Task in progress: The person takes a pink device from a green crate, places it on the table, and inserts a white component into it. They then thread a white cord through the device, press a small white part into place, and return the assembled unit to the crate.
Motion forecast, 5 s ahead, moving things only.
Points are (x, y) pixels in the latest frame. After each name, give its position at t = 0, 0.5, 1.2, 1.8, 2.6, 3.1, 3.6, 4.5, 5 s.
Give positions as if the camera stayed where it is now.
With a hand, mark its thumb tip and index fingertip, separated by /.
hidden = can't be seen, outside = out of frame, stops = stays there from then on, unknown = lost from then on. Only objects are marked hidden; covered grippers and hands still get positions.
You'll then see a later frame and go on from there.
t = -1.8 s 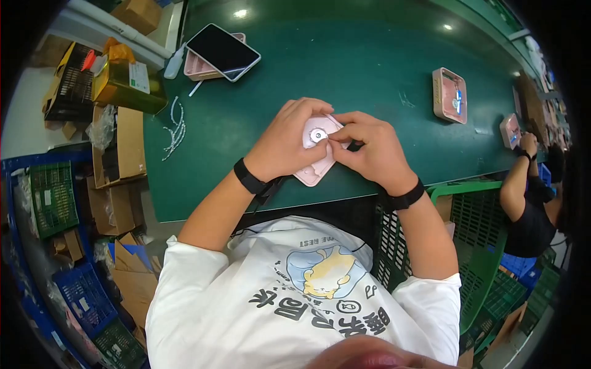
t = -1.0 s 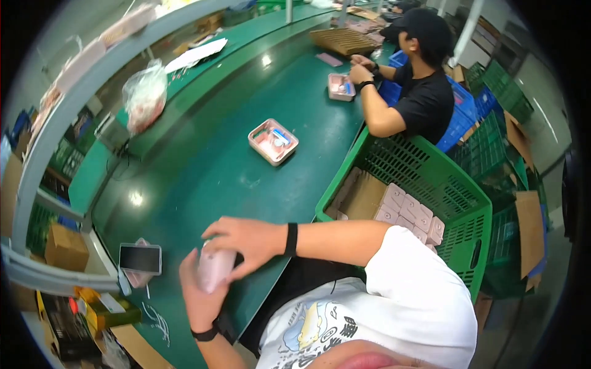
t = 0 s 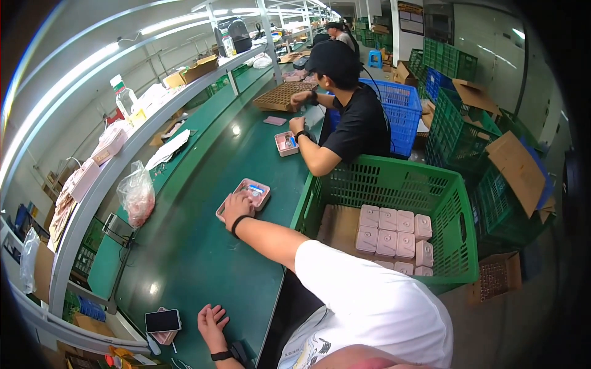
pink square device: (369, 217) (369, 217) (369, 217) (367, 220) (347, 212) (219, 308) (215, 357) (209, 365) (209, 365)
pink square device: (388, 220) (388, 220) (388, 220) (387, 222) (374, 238) (248, 290) (220, 330) (227, 331) (227, 331)
left hand: (205, 309)/(208, 305) (232, 321)/(222, 314) (276, 358)/(244, 332) (279, 361)/(246, 334) (279, 344)/(249, 322) (270, 349)/(252, 340) (264, 365)/outside (260, 353)/(264, 366) (264, 353)/(268, 363)
right hand: (226, 221)/(231, 198) (302, 227)/(308, 228) (384, 231)/(388, 222) (378, 227)/(381, 224) (367, 214)/(367, 218) (234, 297)/(235, 294) (234, 335)/(231, 328) (382, 259)/(385, 249) (371, 250)/(378, 246)

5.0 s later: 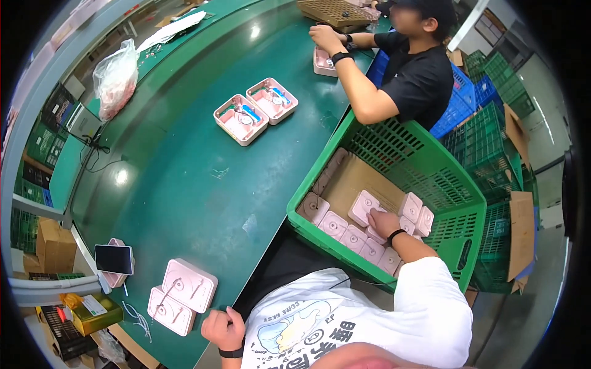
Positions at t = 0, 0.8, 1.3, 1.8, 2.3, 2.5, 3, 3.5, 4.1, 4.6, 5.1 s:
pink square device: (190, 284) (193, 293) (165, 292) (156, 292) stops
pink square device: (365, 208) (163, 252) (164, 253) (167, 251) (155, 253) stops
pink square device: (380, 227) (217, 227) (198, 219) (199, 215) (200, 215) (199, 217) stops
left hand: (226, 309)/(228, 324) (209, 308)/(181, 285) (197, 308)/(171, 287) (182, 210)/(166, 191) (194, 224)/(187, 206) (193, 224)/(187, 208) (192, 223)/(184, 207) (186, 214)/(179, 206) (190, 220)/(184, 220) (195, 228)/(191, 225) (195, 230)/(189, 216)
right hand: (367, 217)/(374, 216) (196, 244)/(207, 233) (192, 236)/(197, 223) (196, 197)/(197, 190) (210, 200)/(205, 194) (206, 202)/(202, 196) (200, 201)/(190, 191) (200, 199)/(190, 192) (209, 189)/(195, 196) (207, 197)/(194, 207) (203, 205)/(195, 206)

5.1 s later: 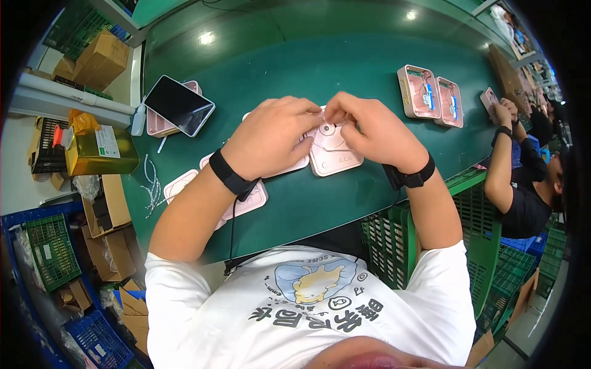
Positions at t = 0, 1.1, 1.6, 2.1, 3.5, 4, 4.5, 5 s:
pink square device: (333, 140) (339, 141) (336, 142) (336, 141) (350, 141) (353, 134) (345, 139) (350, 137)
left hand: (310, 144)/(315, 126) (314, 175)/(319, 125) (317, 176)/(322, 131) (318, 171)/(323, 135) (343, 136)/(340, 131) (345, 135)/(344, 128) (342, 127)/(336, 110) (347, 161)/(346, 124)
right hand: (343, 131)/(333, 124) (343, 133)/(343, 124) (340, 132)/(340, 123) (339, 129)/(339, 121) (351, 125)/(365, 126) (350, 125)/(362, 126) (352, 118)/(359, 123) (345, 119)/(363, 123)

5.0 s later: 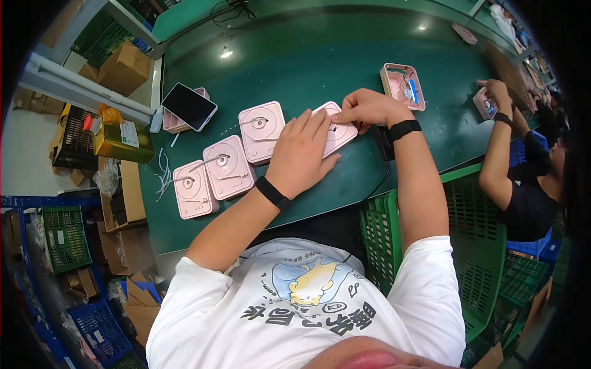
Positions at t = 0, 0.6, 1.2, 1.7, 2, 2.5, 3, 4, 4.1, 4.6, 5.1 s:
pink square device: (263, 132) (263, 132) (265, 133) (270, 130) (284, 126) (297, 132) (294, 132) (304, 137) (304, 137) (308, 130) (309, 132)
pink square device: (331, 129) (312, 92) (340, 92) (374, 80) (385, 78) stops
left hand: (333, 155)/(329, 119) (305, 82)/(315, 83) (262, 135)/(249, 100) (262, 157)/(259, 105) (271, 136)/(278, 100) (274, 120)/(279, 109) (280, 119)/(281, 105) (299, 119)/(303, 104) (299, 120)/(302, 104) (300, 125)/(296, 111) (299, 126)/(292, 117)
right hand: (331, 117)/(350, 120) (322, 93)/(325, 61) (332, 110)/(357, 71) (360, 96)/(385, 71) (343, 80)/(350, 61) (296, 125)/(293, 116) (303, 117)/(297, 108) (188, 117)/(208, 95) (187, 118)/(207, 95) (219, 91)/(238, 82) (226, 102)/(240, 90)

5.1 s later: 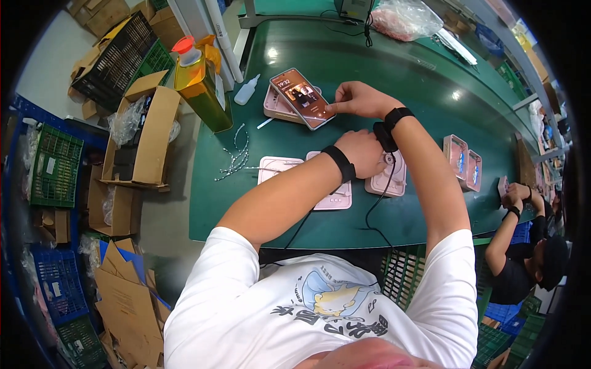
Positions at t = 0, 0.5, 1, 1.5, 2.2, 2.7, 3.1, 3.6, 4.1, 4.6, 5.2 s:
left hand: (381, 165)/(373, 152) (379, 166)/(374, 149) (379, 165)/(375, 150) (381, 166)/(374, 152) (380, 165)/(371, 153) (379, 166)/(374, 152) (379, 166)/(375, 151) (378, 166)/(371, 151) (376, 163)/(377, 141) stops
right hand: (326, 111)/(339, 106) (324, 105)/(338, 105) (329, 106)/(337, 105) (327, 108)/(337, 106) (329, 109)/(340, 107) (330, 123)/(336, 112) (333, 114)/(338, 111) (330, 107)/(338, 109) (411, 147)/(412, 145) (297, 108)/(318, 98) (279, 106)/(304, 95)

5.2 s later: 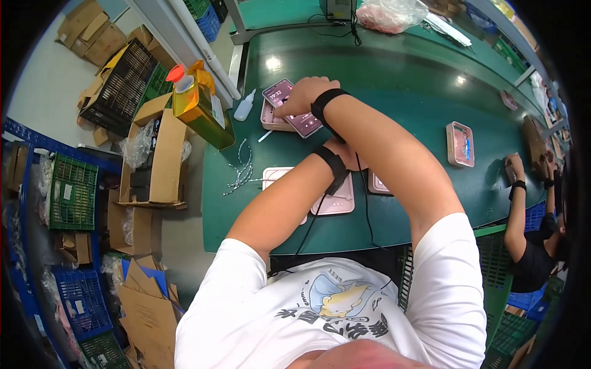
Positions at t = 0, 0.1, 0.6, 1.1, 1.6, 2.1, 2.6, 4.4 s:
pink square device: (382, 177) (384, 177) (386, 165) (388, 168) (388, 171) stops
left hand: (379, 155)/(380, 140) (378, 156)/(380, 139) (374, 150)/(377, 134) (384, 139)/(381, 134) (379, 133)/(378, 142) (382, 131)/(378, 143) (383, 145)/(377, 144) (387, 155)/(387, 145)
right hand: (278, 118)/(302, 103) (277, 119)/(301, 104) (363, 109)/(369, 105) (387, 160)/(389, 152) (390, 168)/(390, 161) (398, 164)/(399, 160) (398, 170)/(400, 163) (397, 158)/(400, 146)

